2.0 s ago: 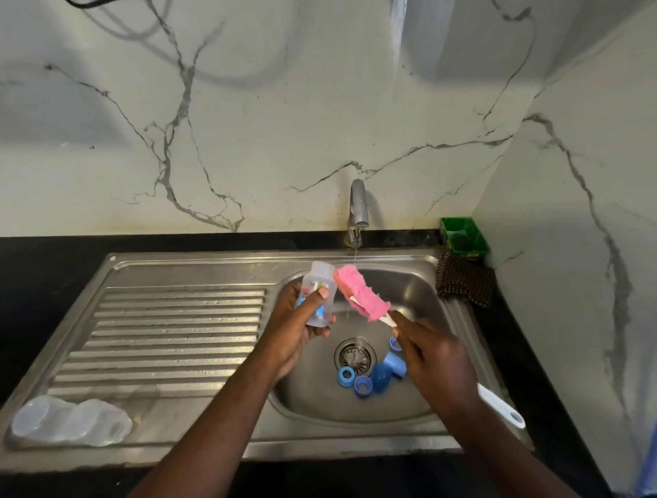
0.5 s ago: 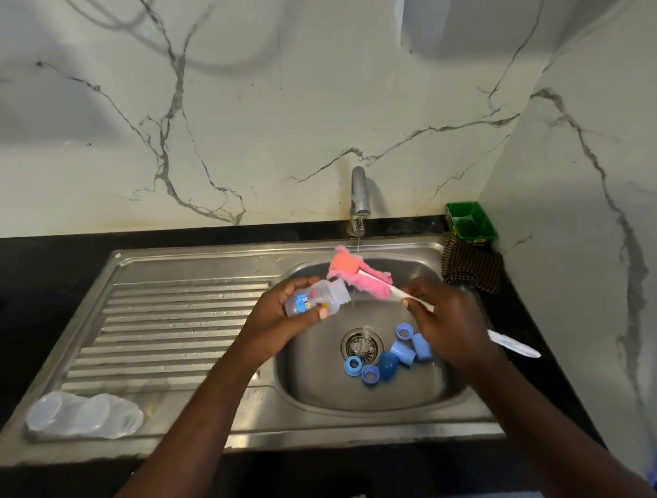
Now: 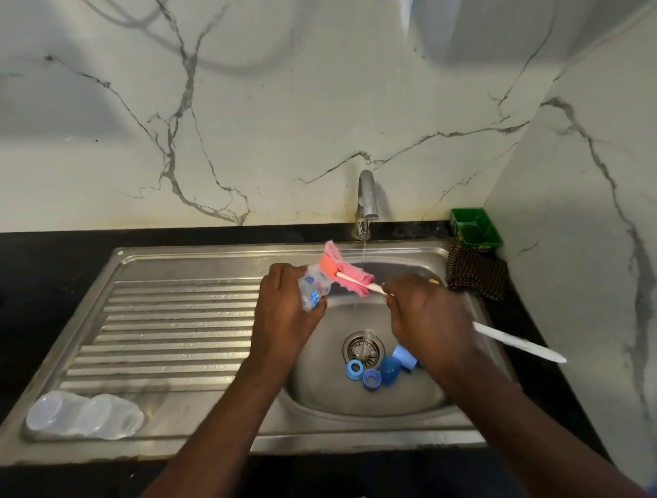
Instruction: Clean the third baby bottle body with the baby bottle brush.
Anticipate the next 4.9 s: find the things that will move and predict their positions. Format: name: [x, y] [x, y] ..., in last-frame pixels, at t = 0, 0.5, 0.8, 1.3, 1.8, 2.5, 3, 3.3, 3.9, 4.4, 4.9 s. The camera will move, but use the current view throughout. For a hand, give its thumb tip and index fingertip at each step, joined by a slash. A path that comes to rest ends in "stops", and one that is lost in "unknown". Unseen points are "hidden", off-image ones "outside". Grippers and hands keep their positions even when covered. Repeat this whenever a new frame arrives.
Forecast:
clear baby bottle body with cartoon print: [313, 287] [311, 289] [299, 289] [299, 300] [294, 318] [294, 314] [300, 288] [302, 285] [306, 265] [296, 240] [304, 231]
bottle brush with pink sponge and white handle: [378, 290] [376, 294] [403, 303] [384, 319] [369, 333] [353, 316] [357, 304] [357, 303] [363, 301] [350, 269] [353, 269]
left hand: [324, 301]/[301, 272] [331, 287]/[317, 288] [308, 287]/[293, 273] [301, 302]/[301, 285] [292, 319]/[300, 303] [296, 305]/[300, 300] [298, 284]/[297, 272] [305, 285]/[304, 271] [308, 265]/[310, 241] [283, 215]/[298, 227] [298, 200]/[307, 233]
right hand: [397, 304]/[392, 300] [407, 314]/[392, 308] [400, 315]/[396, 283] [387, 334]/[369, 292] [372, 338]/[335, 305] [343, 321]/[334, 298] [364, 324]/[368, 321] [393, 316]/[410, 344] [411, 355]/[396, 363] [407, 292]/[396, 282] [399, 302]/[388, 301]

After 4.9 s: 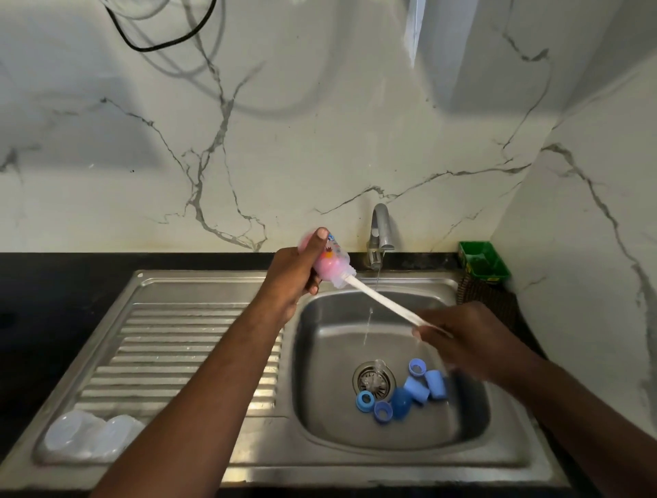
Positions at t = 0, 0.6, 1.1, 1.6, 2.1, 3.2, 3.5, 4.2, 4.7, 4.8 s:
clear baby bottle body with cartoon print: [328, 258] [320, 232] [314, 238] [303, 229] [285, 228] [317, 253] [325, 245] [329, 259] [313, 300] [328, 313]
bottle brush with pink sponge and white handle: [374, 295] [364, 282] [358, 280] [330, 278] [293, 289] [338, 295] [358, 289] [371, 293] [408, 359] [424, 360]
left hand: [325, 229]/[329, 260] [303, 219]/[322, 224] [301, 224]/[320, 227] [289, 218]/[310, 218] [265, 214]/[290, 208] [316, 234]/[317, 239] [323, 238]/[320, 235] [320, 240]/[325, 249] [303, 288]/[310, 291] [318, 302]/[328, 307]
right hand: [418, 328]/[408, 326] [404, 349]/[372, 339] [410, 317]/[414, 315] [379, 313]/[387, 336] [369, 328]/[335, 353] [391, 326]/[397, 329] [395, 328]/[405, 335] [404, 316]/[410, 318] [436, 376]/[426, 369] [444, 381]/[433, 369]

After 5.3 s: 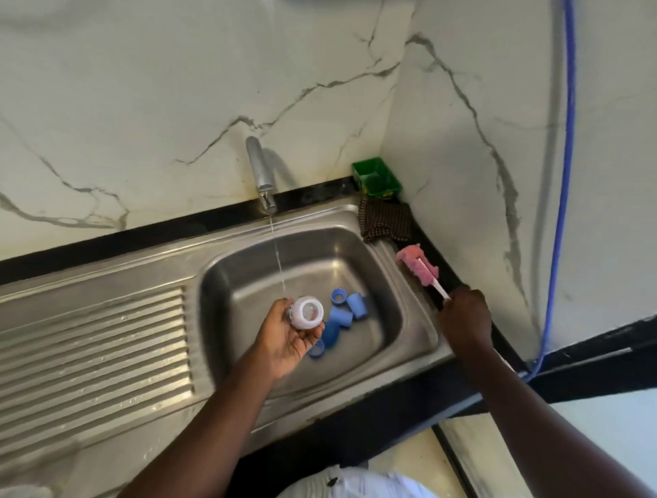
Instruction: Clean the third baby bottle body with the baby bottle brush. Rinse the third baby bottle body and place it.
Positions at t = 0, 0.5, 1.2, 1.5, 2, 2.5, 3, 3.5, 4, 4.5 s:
clear baby bottle body with cartoon print: [305, 314] [310, 308] [266, 243] [274, 236] [270, 227] [271, 223] [282, 239] [276, 241] [277, 240] [268, 250]
bottle brush with pink sponge and white handle: [438, 287] [451, 286] [391, 257] stops
left hand: [295, 302]/[317, 306] [301, 294]/[322, 303] [256, 236]/[258, 230] [264, 225]/[264, 219] [261, 214]/[272, 220] [263, 222]/[261, 214] [284, 238]/[272, 228] [268, 234]/[264, 229] [271, 237]/[268, 224] [271, 251]/[258, 237]
right hand: [449, 305]/[455, 302] [460, 299]/[465, 288] [256, 224]/[263, 231] [271, 216]/[273, 224] [272, 216]/[271, 222] [259, 202]/[262, 213] [273, 218]/[275, 230] [280, 230]/[273, 230] [274, 234]/[275, 228] [262, 243]/[265, 239]

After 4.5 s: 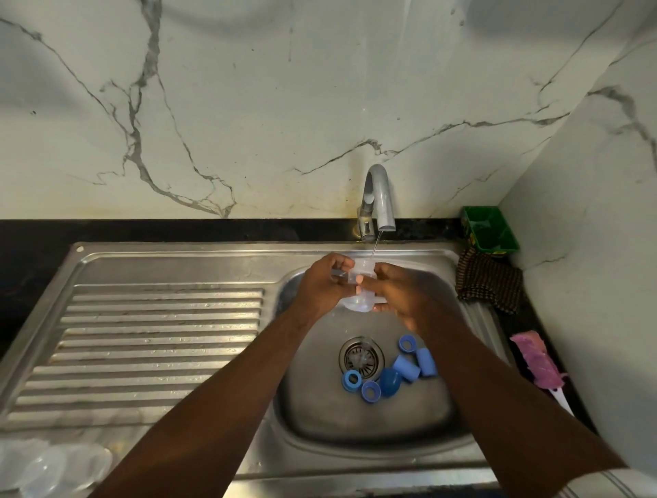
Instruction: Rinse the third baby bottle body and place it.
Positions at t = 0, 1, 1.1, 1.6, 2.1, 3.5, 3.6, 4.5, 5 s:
clear baby bottle body with cartoon print: [359, 285] [370, 258] [366, 273] [363, 269] [368, 255] [366, 259] [364, 289] [364, 317] [338, 314]
left hand: [362, 287]/[352, 268] [337, 267]/[339, 267] [336, 263]/[339, 265] [335, 270]/[340, 265] [338, 263]/[340, 263] [343, 266]/[352, 264] [344, 266]/[350, 261] [350, 301]/[350, 303] [321, 311]/[329, 315]
right hand: [357, 278]/[358, 271] [363, 268]/[377, 244] [360, 277]/[373, 252] [357, 274]/[371, 249] [365, 261]/[379, 237] [362, 270]/[375, 245] [359, 286]/[367, 257] [363, 292]/[361, 305] [334, 332]/[342, 303]

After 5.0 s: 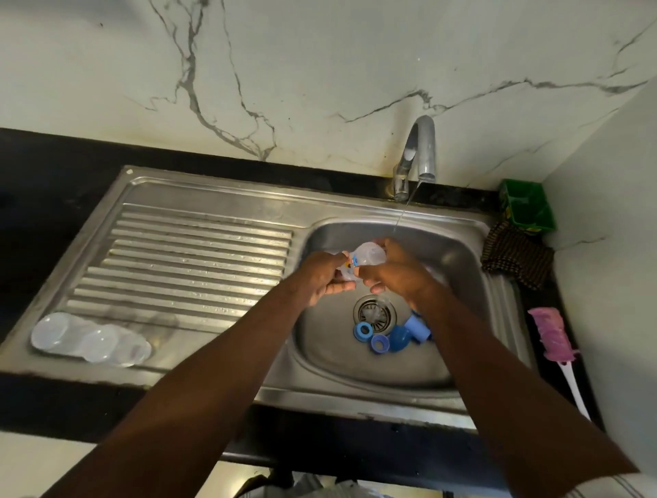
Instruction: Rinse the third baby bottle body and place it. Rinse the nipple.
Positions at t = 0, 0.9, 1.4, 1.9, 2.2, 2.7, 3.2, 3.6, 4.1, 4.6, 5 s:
clear baby bottle body with cartoon print: [361, 260] [178, 346] stops
clear baby bottle nipple: hidden hidden hidden hidden hidden hidden [398, 253] [403, 243] [391, 230] [396, 215] [392, 219]
left hand: [346, 255]/[352, 261] [159, 367]/[164, 364] [218, 370]/[220, 369] [332, 311]/[340, 308] [339, 306]/[338, 307] [349, 310]/[348, 307] [384, 259]/[389, 264] [393, 233]/[391, 251] [387, 234]/[389, 221] [392, 219]/[397, 218] [386, 214]/[395, 221]
right hand: [357, 274]/[368, 250] [175, 372]/[177, 336] [239, 337]/[232, 327] [391, 310]/[389, 314] [378, 315]/[374, 309] [370, 303]/[371, 305] [401, 255]/[397, 255] [404, 246]/[397, 244] [392, 235]/[398, 226] [400, 224]/[403, 211] [393, 220]/[391, 214]

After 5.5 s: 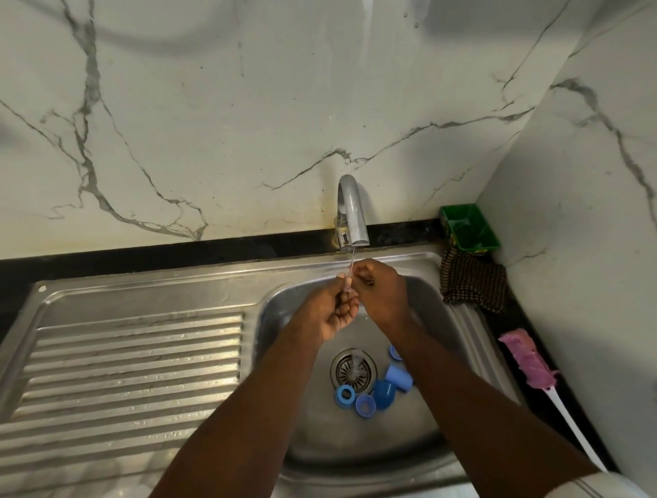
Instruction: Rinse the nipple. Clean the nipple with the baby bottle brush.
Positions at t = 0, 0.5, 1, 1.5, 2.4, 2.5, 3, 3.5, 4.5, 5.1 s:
bottle brush with pink sponge and white handle: [552, 393] [552, 393] [552, 393] [552, 393] [554, 397] [549, 387] [409, 352] [375, 344] [376, 344] [391, 340]
clear baby bottle nipple: [347, 282] [347, 288] [350, 283] [343, 280] [414, 356] [400, 348] [350, 334] [330, 322] [338, 330] [344, 334]
left hand: [348, 280]/[354, 289] [347, 283]/[353, 284] [346, 279]/[352, 279] [342, 279]/[344, 279] [409, 351]/[418, 356] [394, 346]/[404, 355] [350, 340]/[350, 342] [331, 326]/[337, 326] [333, 329]/[336, 329] [339, 340]/[348, 338]
right hand: [352, 275]/[348, 271] [354, 286]/[350, 286] [353, 278]/[353, 277] [377, 297]/[369, 294] [587, 445]/[586, 441] [582, 436]/[585, 435] [440, 401]/[428, 405] [396, 392]/[386, 394] [406, 386]/[398, 396] [420, 372]/[400, 384]

